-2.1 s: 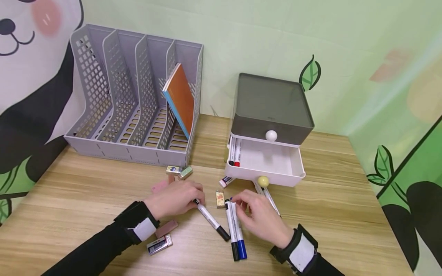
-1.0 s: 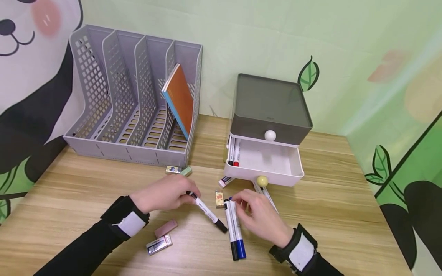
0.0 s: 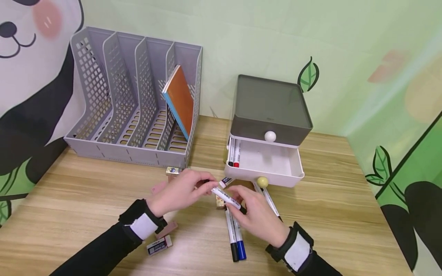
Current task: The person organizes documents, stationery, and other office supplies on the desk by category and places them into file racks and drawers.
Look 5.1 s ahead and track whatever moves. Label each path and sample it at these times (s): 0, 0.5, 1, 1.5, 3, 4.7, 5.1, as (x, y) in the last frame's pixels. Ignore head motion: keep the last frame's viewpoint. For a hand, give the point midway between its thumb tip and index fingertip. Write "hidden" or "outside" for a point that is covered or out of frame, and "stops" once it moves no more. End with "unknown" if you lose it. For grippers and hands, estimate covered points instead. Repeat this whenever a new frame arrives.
white marker with black cap: (227, 198) (234, 195) (257, 173) (259, 161) (242, 155) stops
left hand: (216, 183) (220, 173) (231, 161) (235, 166) (234, 166) (226, 206) (225, 208)
right hand: (223, 193) (232, 194) (252, 175) (254, 162) (240, 153) (237, 216) (237, 221)

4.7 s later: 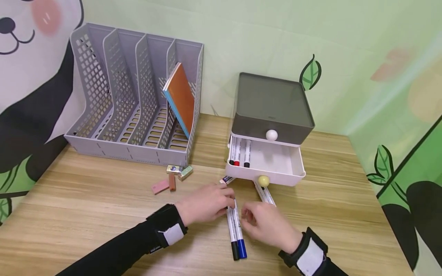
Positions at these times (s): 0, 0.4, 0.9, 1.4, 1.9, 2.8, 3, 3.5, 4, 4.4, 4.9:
white marker with black cap: (231, 231) (231, 231) (226, 228) (226, 229) (227, 220) (232, 203) (235, 204) (255, 185) (265, 162) (266, 159) (262, 155)
white marker with blue cap: (238, 228) (240, 226) (245, 217) stops
left hand: (227, 205) (226, 207) (216, 206) (214, 208) (216, 206) (225, 188) (226, 185) (227, 163) (236, 165) stops
right hand: (238, 215) (238, 220) (242, 212) (240, 210) (236, 205) (227, 201) (229, 200) (247, 184) (261, 165) (258, 158) (255, 154)

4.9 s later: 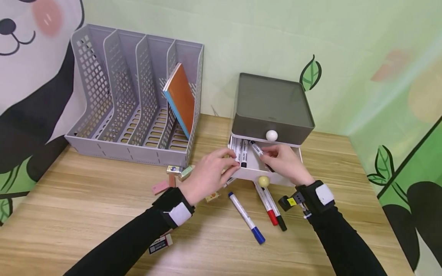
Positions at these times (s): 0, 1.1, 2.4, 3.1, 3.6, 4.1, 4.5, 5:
white marker with black cap: (262, 156) (248, 154) stops
white marker with blue cap: (247, 218) (247, 218) (246, 218) (243, 214) (244, 213) (240, 210) (240, 207) (240, 206)
left hand: (235, 166) (233, 164) (215, 195) (215, 198) (219, 195) (226, 193) stops
right hand: (256, 154) (248, 155) (243, 202) (241, 211) (243, 212) (240, 209) (236, 204) (234, 203)

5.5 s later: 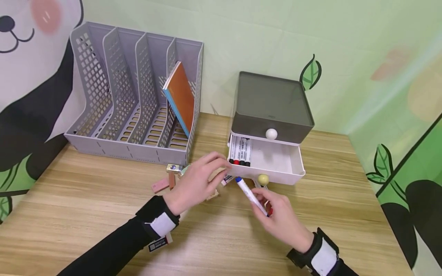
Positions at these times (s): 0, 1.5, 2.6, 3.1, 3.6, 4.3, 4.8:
white marker with blue cap: (252, 196) (265, 152) (253, 153) stops
left hand: (228, 169) (237, 164) stops
right hand: (246, 194) (262, 152) (250, 153) (251, 159) (257, 159) (253, 169) (258, 169)

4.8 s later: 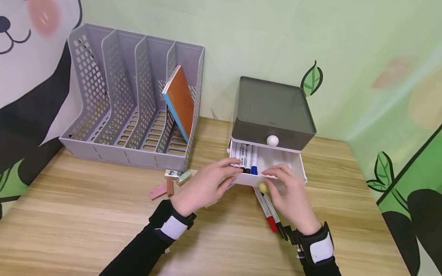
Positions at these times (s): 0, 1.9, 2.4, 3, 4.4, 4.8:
white marker with red cap: (265, 209) (245, 217) (243, 218) (244, 211) (279, 169) (278, 162)
white marker with black cap: (274, 214) (245, 210) (258, 216) stops
left hand: (235, 172) (222, 213) (222, 215) (229, 200) (241, 173) (241, 172)
right hand: (259, 176) (245, 213) (243, 215) (240, 207) (274, 170) (272, 162)

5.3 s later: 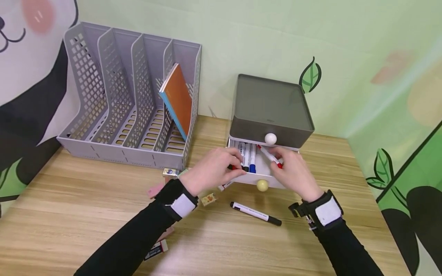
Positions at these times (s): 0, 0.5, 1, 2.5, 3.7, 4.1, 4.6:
white marker with red cap: (271, 156) (258, 159) stops
left hand: (239, 171) (239, 171) (239, 171) (222, 204) (222, 204) (221, 204) (229, 191)
right hand: (264, 156) (257, 159) (255, 158) (250, 204) (246, 208) stops

